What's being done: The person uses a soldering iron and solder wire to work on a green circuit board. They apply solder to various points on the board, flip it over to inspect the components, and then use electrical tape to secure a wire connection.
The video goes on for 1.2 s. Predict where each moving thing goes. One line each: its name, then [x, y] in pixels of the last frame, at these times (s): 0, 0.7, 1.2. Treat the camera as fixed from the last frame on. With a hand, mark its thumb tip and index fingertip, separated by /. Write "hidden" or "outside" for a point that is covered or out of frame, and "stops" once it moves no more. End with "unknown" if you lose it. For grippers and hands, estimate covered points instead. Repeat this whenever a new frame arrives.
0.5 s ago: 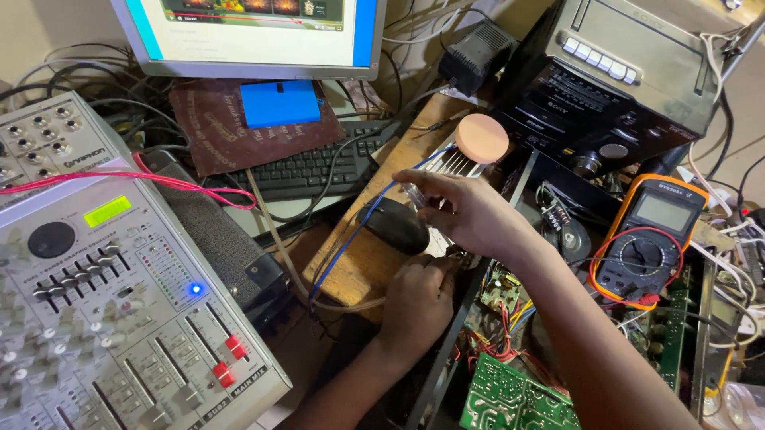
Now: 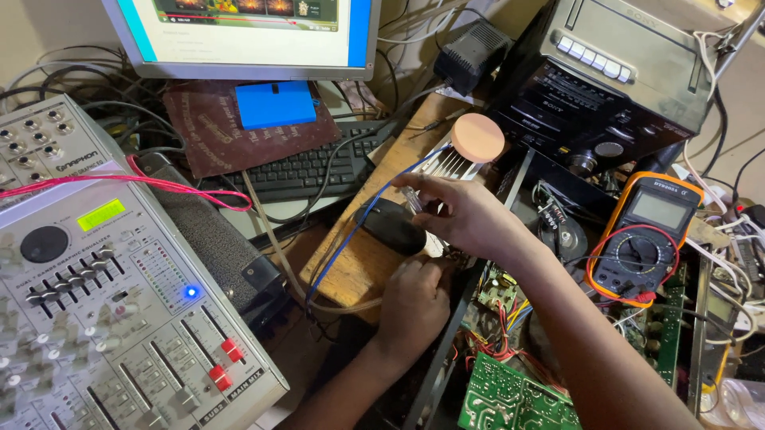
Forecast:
screwdriver with clear handle: [415, 202] [399, 208] [395, 217]
left hand: [435, 286]/[438, 278] [455, 268]/[453, 263] [451, 270]/[448, 278]
right hand: [417, 217]/[399, 180] [402, 221]/[381, 198] [403, 230]/[377, 204]

